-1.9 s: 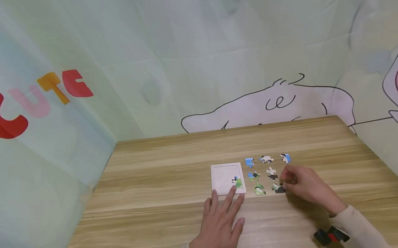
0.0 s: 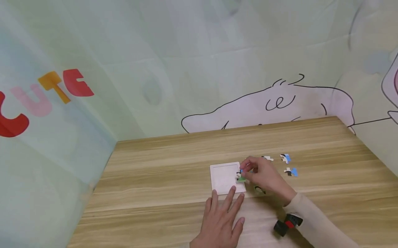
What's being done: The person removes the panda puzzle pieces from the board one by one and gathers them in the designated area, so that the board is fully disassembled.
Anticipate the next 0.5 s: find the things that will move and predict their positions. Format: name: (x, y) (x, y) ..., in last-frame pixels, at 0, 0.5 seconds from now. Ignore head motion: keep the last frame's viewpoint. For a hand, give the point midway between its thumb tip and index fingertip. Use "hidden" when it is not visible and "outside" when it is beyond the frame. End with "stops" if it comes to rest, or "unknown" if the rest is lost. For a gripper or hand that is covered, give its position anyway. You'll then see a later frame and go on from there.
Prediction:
green corner puzzle piece with blue tab: (241, 177) (275, 173)
right hand: (234, 171) (263, 166)

